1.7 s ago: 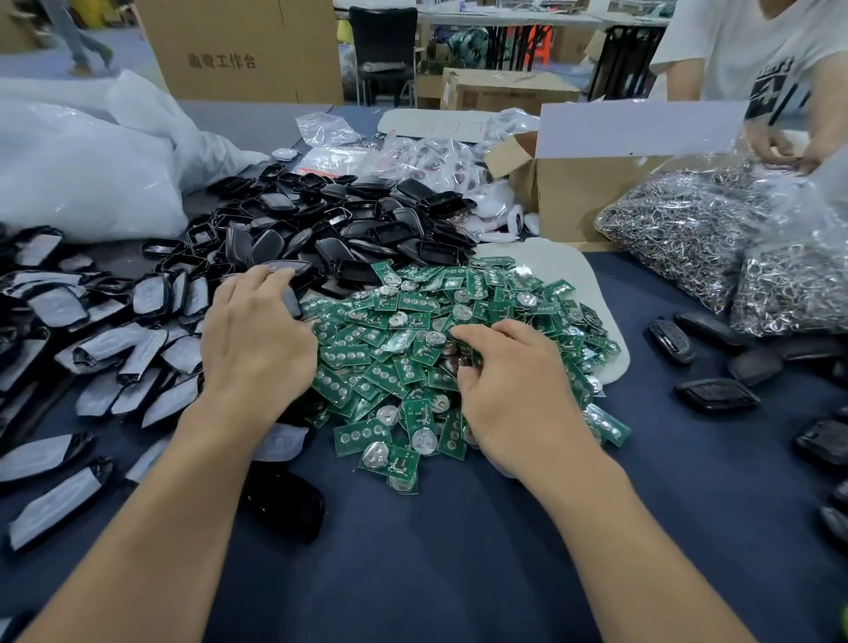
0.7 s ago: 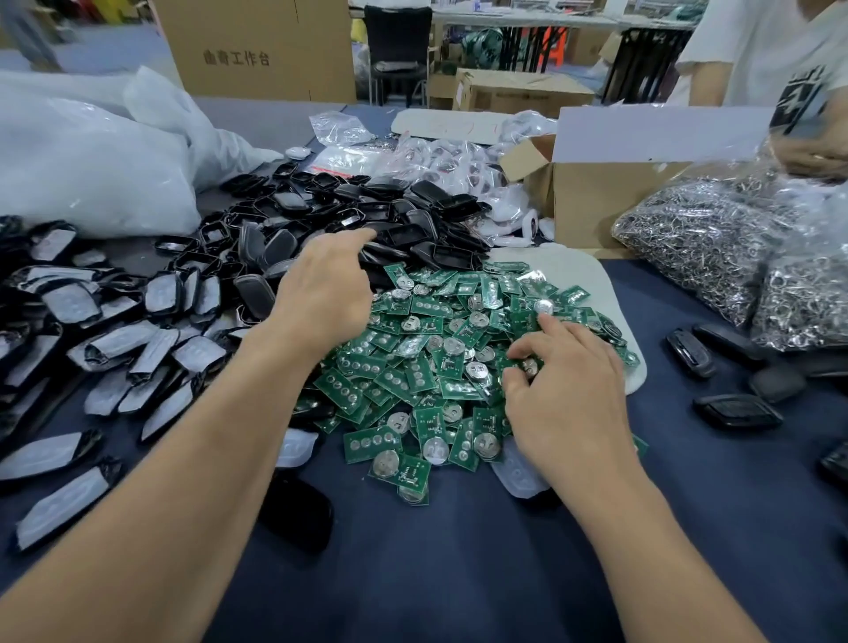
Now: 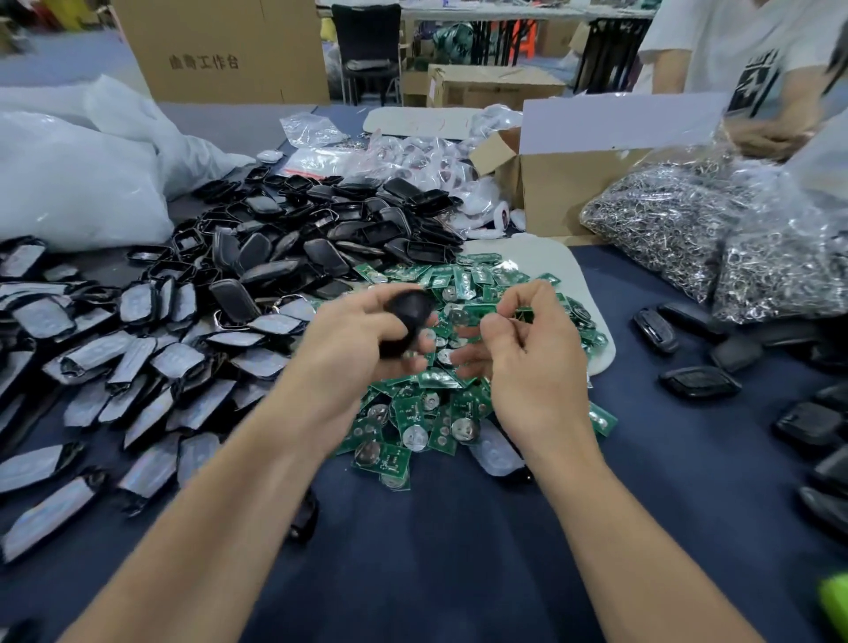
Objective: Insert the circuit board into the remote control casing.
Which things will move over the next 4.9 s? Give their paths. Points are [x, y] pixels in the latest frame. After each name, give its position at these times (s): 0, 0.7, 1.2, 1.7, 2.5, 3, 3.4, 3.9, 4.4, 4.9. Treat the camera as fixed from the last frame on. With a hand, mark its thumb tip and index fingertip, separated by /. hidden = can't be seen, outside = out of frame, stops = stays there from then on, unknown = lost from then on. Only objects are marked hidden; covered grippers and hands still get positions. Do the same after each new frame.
black remote casing shell: [407, 320] [421, 342] [423, 335] [424, 333] [431, 318] [430, 313] [441, 328] [437, 332] [434, 331] [429, 349]
green circuit board: [522, 316] [476, 322] [476, 321] [442, 340] [448, 335] [447, 330] [450, 329] [446, 341] [439, 338] [340, 307]
left hand: [399, 333]/[422, 297] [424, 337]/[419, 326] [425, 357]/[433, 310] [414, 332]/[421, 315] [426, 336]/[429, 306] [411, 327]/[427, 307] [417, 333]/[438, 312] [438, 345]/[444, 321] [426, 344]/[430, 319] [435, 353]/[455, 325]
right hand: [493, 321]/[497, 321] [475, 332]/[479, 299] [482, 332]/[472, 326] [461, 339]/[464, 330] [462, 342]/[474, 313] [457, 339]/[461, 320] [468, 328]/[467, 312] [464, 333]/[466, 337] [452, 337]/[453, 338] [442, 349]/[433, 349]

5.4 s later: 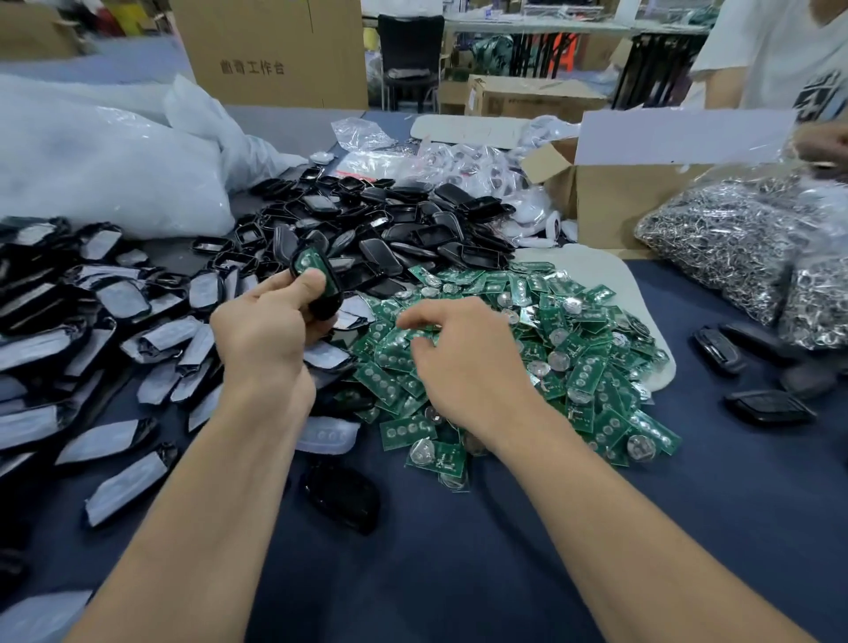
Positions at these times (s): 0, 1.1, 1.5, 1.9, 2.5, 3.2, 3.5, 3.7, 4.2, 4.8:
black remote casing shell: [318, 285] [433, 316] [462, 329] [437, 318] [440, 327] [467, 321] [480, 325] [476, 322] [486, 319] [502, 317]
green circuit board: [314, 272] [434, 307] [461, 315] [437, 313] [441, 321] [470, 318] [481, 321] [476, 318] hidden hidden
black remote cover with grey button pad: hidden [505, 337] [511, 334] [498, 344] [507, 335] [538, 323] [526, 326] [520, 325] [502, 319] [517, 318]
left hand: [317, 273]/[305, 275] [441, 311]/[442, 294] [467, 331]/[478, 323] [465, 326]/[443, 298] [458, 317]/[468, 318] [469, 324]/[499, 312] [477, 325]/[494, 305] [479, 322]/[482, 300] [484, 332]/[488, 314] [487, 332]/[490, 314]
right hand: [426, 336]/[395, 319] [532, 328]/[503, 330] [531, 335]/[503, 332] [514, 336]/[514, 337] [490, 360]/[505, 339] [546, 332]/[516, 303] [524, 338]/[517, 303] [506, 342]/[515, 305] [492, 345]/[503, 306] [498, 338]/[505, 299]

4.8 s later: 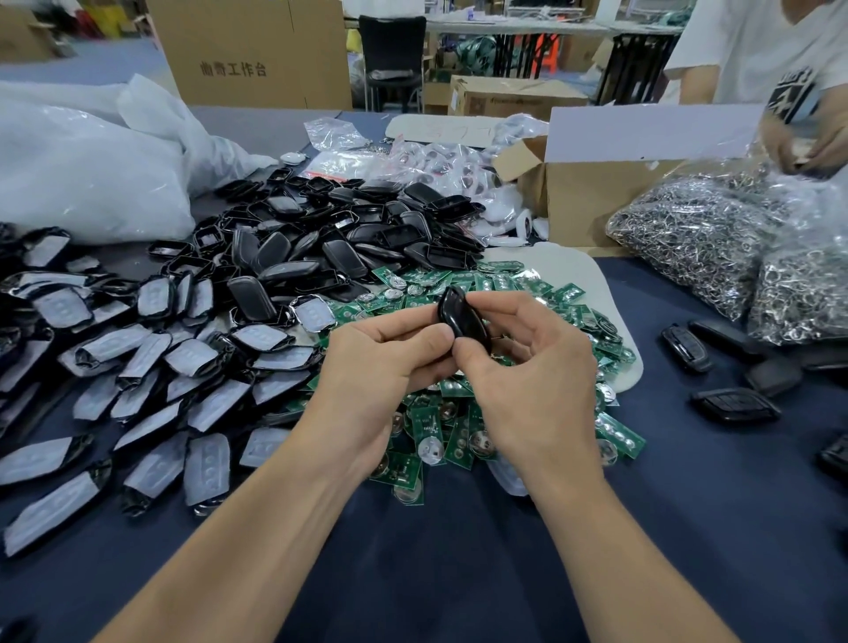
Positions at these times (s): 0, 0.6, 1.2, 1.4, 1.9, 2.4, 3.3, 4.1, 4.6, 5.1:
black remote casing shell: [460, 320] [460, 327] [451, 334] [442, 332] [453, 316] [450, 327] [461, 355] [468, 346] [467, 338] [464, 338]
black remote cover with grey button pad: [469, 321] [469, 330] [457, 337] [449, 333] [457, 319] [454, 329] [464, 356] [472, 348] [470, 342] [466, 342]
left hand: [446, 335]/[449, 316] [440, 322]/[456, 307] [421, 306]/[432, 301] [425, 311]/[433, 300] [438, 315]/[448, 298] [437, 319]/[451, 306] [454, 337]/[469, 307] [451, 334]/[453, 311] [459, 352]/[465, 312] [464, 352]/[466, 313]
right hand: [455, 342]/[460, 300] [438, 348]/[462, 277] [437, 352]/[433, 298] [450, 328]/[450, 301] [454, 328]/[460, 299] [450, 333]/[444, 314] [463, 334]/[460, 323] [465, 331]/[461, 316] [465, 346]/[465, 318] [462, 345]/[468, 318]

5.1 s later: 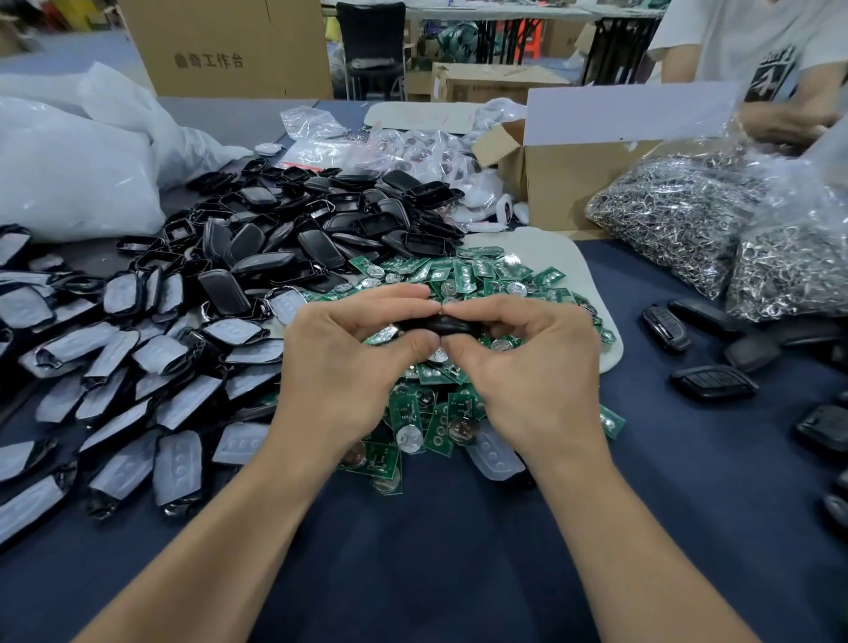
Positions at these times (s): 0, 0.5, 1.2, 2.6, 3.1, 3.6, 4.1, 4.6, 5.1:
black remote casing shell: [439, 325] [444, 303] [444, 319] [448, 331] hidden hidden hidden hidden hidden
black remote cover with grey button pad: [441, 329] [445, 307] [448, 322] [450, 335] hidden hidden hidden hidden hidden
green circuit board: hidden hidden hidden hidden hidden [452, 332] [468, 321] [487, 307] [494, 296]
left hand: [440, 339]/[439, 299] [433, 322]/[422, 269] [434, 318]/[445, 282] [431, 342]/[433, 284] [317, 314]/[325, 271] [311, 273]/[321, 229] [321, 214]/[339, 220] [439, 330]/[429, 322] [434, 321]/[425, 275]
right hand: [437, 332]/[442, 304] [451, 320]/[458, 298] [431, 337]/[429, 315] [464, 353]/[458, 319] [433, 337]/[441, 279] [475, 311]/[449, 313] [477, 325]/[479, 307] [478, 309]/[485, 283] [478, 306]/[486, 276]

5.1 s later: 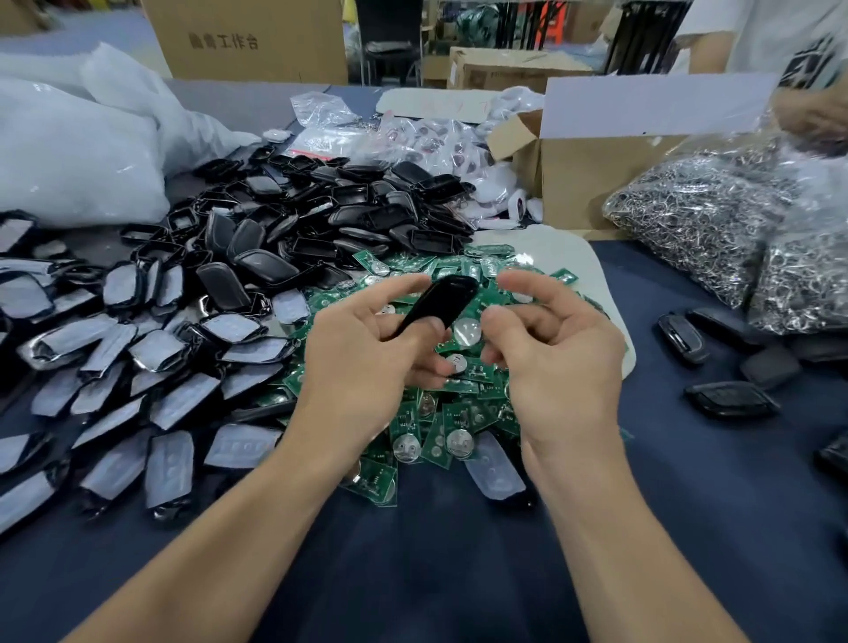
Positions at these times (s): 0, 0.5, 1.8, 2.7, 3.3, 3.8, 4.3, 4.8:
black remote casing shell: [437, 306] [424, 325] [443, 322] [434, 342] [430, 325] [435, 317] [441, 321] [438, 330]
green circuit board: [501, 302] [443, 322] [449, 335] [448, 322] [460, 337] [445, 332] stops
left hand: [437, 325]/[428, 277] [410, 304]/[436, 298] [438, 331]/[428, 292] [419, 327]/[438, 285] [413, 310]/[422, 300] [417, 314]/[422, 303] [421, 317]/[432, 301] [432, 321]/[428, 304]
right hand: [483, 312]/[492, 281] [448, 316]/[454, 307] [458, 316]/[459, 313] [462, 321]/[454, 323] [442, 338]/[456, 332] [452, 316]/[447, 316] [455, 318]/[453, 324] [435, 324]/[447, 338]

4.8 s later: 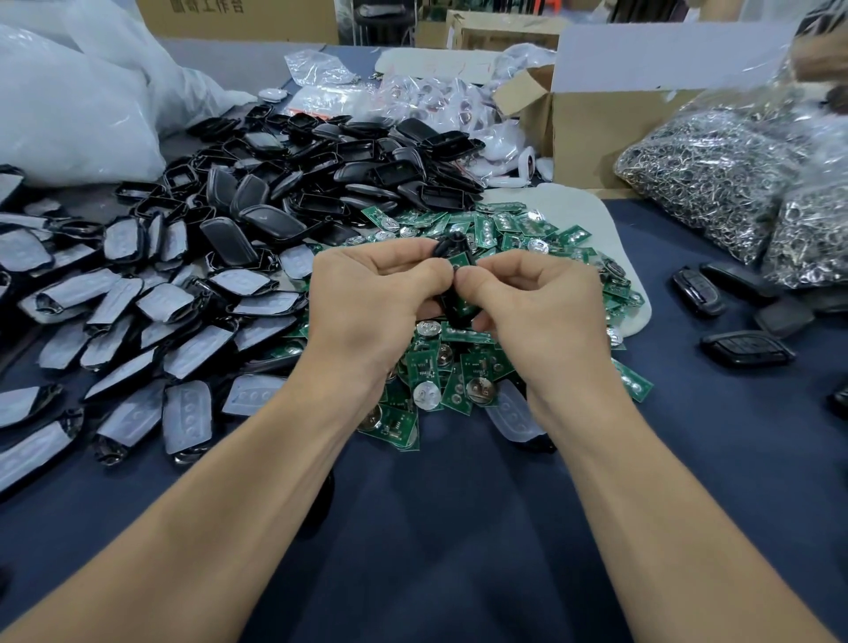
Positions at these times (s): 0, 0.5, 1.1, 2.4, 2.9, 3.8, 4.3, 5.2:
black remote casing shell: [454, 276] [467, 276] [462, 275] [445, 274] [430, 265] [441, 270] [446, 272] [443, 266]
green circuit board: [462, 282] [472, 286] [470, 285] [453, 282] [449, 282] [471, 276] [461, 274] [448, 271]
left hand: [448, 268]/[444, 251] [459, 266]/[452, 251] [459, 269]/[448, 250] [445, 307]/[458, 246] [437, 321]/[450, 253] [440, 289]/[448, 247] [438, 275]/[457, 247] [432, 274]/[439, 251]
right hand: [452, 269]/[465, 283] [468, 272]/[476, 271] [473, 271]/[477, 283] [466, 287]/[478, 302] [462, 291]/[468, 307] [489, 271]/[477, 264] [483, 260]/[492, 274] [458, 272]/[460, 274]

